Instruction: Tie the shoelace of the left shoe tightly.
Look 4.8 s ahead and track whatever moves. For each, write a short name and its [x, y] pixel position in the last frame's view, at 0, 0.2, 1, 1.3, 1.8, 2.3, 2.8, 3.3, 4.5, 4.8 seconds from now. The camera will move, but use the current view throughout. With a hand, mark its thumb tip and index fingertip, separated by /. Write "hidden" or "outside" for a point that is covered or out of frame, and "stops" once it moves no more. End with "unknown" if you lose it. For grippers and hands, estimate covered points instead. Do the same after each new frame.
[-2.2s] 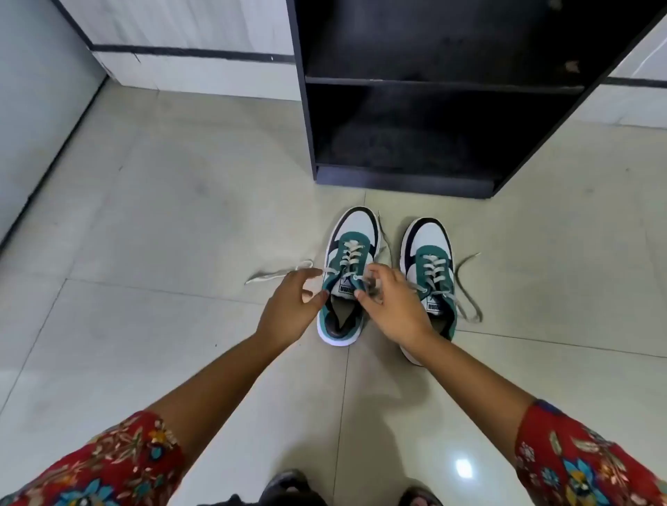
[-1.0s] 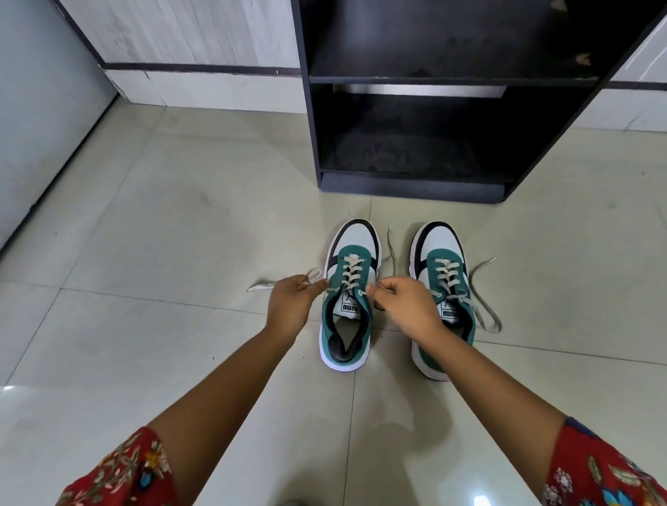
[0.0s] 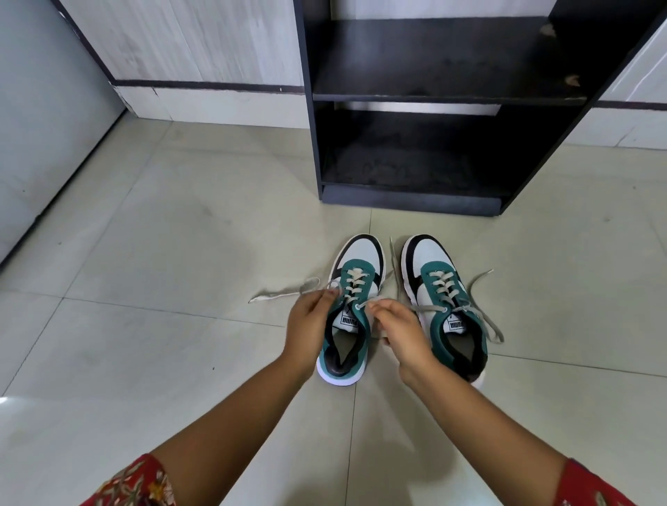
left hand: [332, 289]/[348, 294] [340, 292]/[353, 290] [344, 277]/[357, 288] [340, 274]/[344, 279] [333, 274]/[330, 300] [348, 272]/[346, 295] [343, 284]/[339, 309] [305, 272]/[289, 288] [332, 307]/[340, 299] [332, 314]/[332, 313]
right hand: [370, 304]/[363, 308] [369, 302]/[366, 300] [351, 288]/[350, 311] [359, 303]/[368, 307] [355, 307]/[350, 310] [356, 313]/[344, 287] [355, 303]/[358, 307] [419, 277]/[431, 294] [360, 313]/[364, 305] [359, 317]/[369, 314]

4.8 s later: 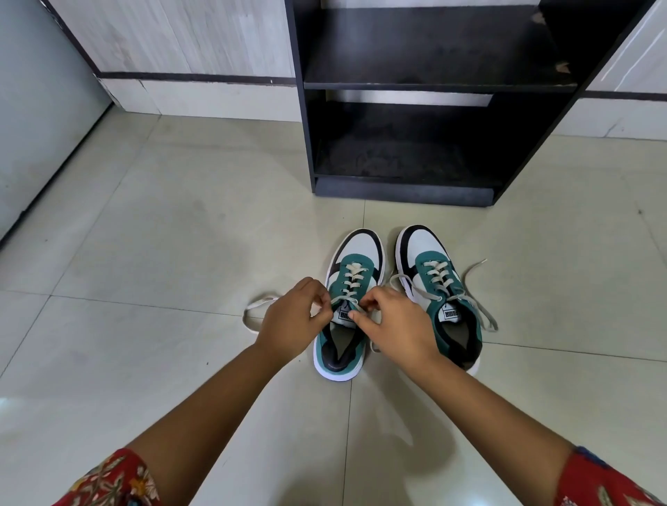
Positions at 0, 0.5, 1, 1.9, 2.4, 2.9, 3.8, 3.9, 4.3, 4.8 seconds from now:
left hand: [328, 304]/[328, 304] [330, 295]/[327, 298] [325, 303]/[322, 307] [312, 280]/[318, 293] [348, 290]/[353, 276] [343, 278]/[346, 282] [336, 290]/[331, 292] [331, 289]/[320, 289] [334, 295]/[335, 303] [312, 285]/[311, 302]
right hand: [355, 307]/[364, 304] [369, 301]/[365, 299] [377, 309]/[374, 313] [381, 285]/[376, 298] [358, 293]/[367, 284] [350, 299]/[350, 282] [357, 281]/[345, 288] [355, 280]/[353, 289] [341, 299]/[339, 305] [386, 306]/[373, 307]

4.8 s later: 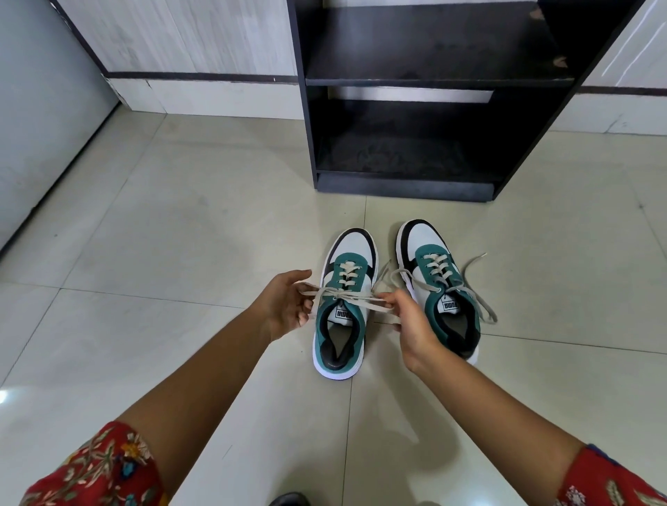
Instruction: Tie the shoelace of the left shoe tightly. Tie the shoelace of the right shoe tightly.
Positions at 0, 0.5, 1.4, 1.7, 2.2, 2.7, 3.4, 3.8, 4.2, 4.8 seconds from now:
teal and white sneaker: [344, 303] [345, 303] [338, 301] [323, 290] stops
teal and white sneaker: [439, 292] [439, 292] [439, 292] [439, 292] [439, 292] [437, 308] stops
left hand: [314, 277]/[313, 293] [318, 269]/[309, 287] [298, 275]/[315, 285] [297, 268]/[303, 274] [394, 284]/[405, 276] [408, 301]/[415, 290] [393, 287]/[384, 295] [394, 287]/[386, 296] [413, 287]/[409, 303] [412, 272]/[422, 287]
right hand: [385, 297]/[373, 298] [379, 279]/[384, 298] [360, 304]/[358, 286] [341, 292]/[341, 276] [468, 310]/[479, 280] [446, 330]/[457, 322] [478, 323]/[497, 333] [470, 315]/[490, 335] [470, 316]/[452, 326] [479, 299]/[458, 304]

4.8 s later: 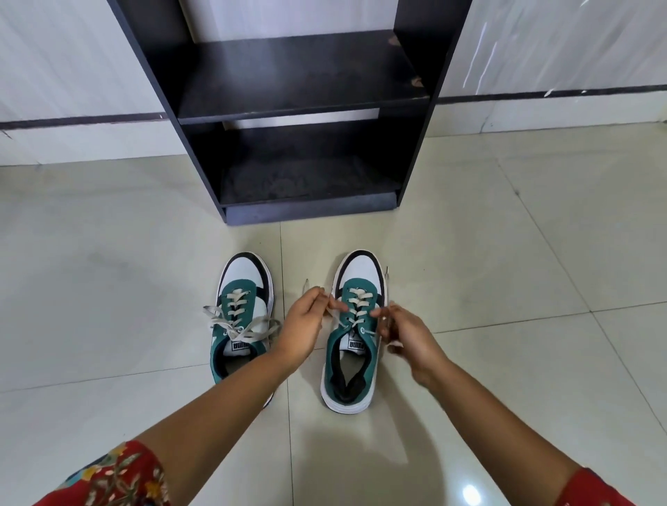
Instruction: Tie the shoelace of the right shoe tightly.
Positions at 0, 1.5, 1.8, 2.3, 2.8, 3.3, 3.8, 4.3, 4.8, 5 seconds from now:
left hand: [324, 295]/[334, 309] [311, 289]/[295, 305] [294, 323]/[301, 309] [341, 319]/[339, 317] [328, 326]/[326, 331] [326, 310]/[327, 330] [332, 301]/[337, 321] [355, 305]/[363, 301] [350, 304]/[350, 308] [357, 306]/[349, 305]
right hand: [390, 308]/[372, 318] [445, 283]/[464, 303] [416, 343]/[424, 325] [375, 327]/[378, 329] [390, 326]/[387, 333] [390, 327]/[393, 347] [395, 311]/[394, 325] [371, 314]/[375, 304] [365, 311]/[365, 309] [372, 302]/[367, 300]

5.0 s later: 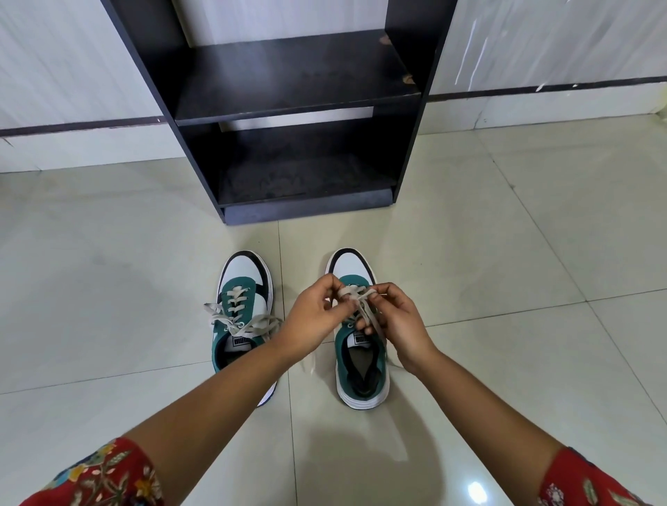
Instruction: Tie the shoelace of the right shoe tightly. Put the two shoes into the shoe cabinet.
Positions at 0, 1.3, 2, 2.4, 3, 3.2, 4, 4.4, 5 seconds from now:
teal and white sneaker: [243, 327] [243, 327] [243, 327] [243, 327] [243, 327] [243, 327] [237, 302] [107, 27] outside
teal and white sneaker: [357, 328] [358, 327] [354, 326] [352, 324] [352, 329] [349, 328] [339, 282] [336, 6] outside
left hand: [354, 298]/[346, 298] [346, 294]/[333, 303] [331, 319]/[317, 314] [313, 320]/[303, 321] [296, 307]/[301, 310] [273, 327]/[264, 311] [237, 372]/[218, 369] outside outside
right hand: [369, 295]/[364, 293] [377, 306]/[367, 304] [380, 297]/[388, 311] [386, 306]/[395, 319] [420, 305]/[416, 313] [370, 389]/[373, 349] [353, 335]/[364, 328] [398, 127]/[450, 111] outside

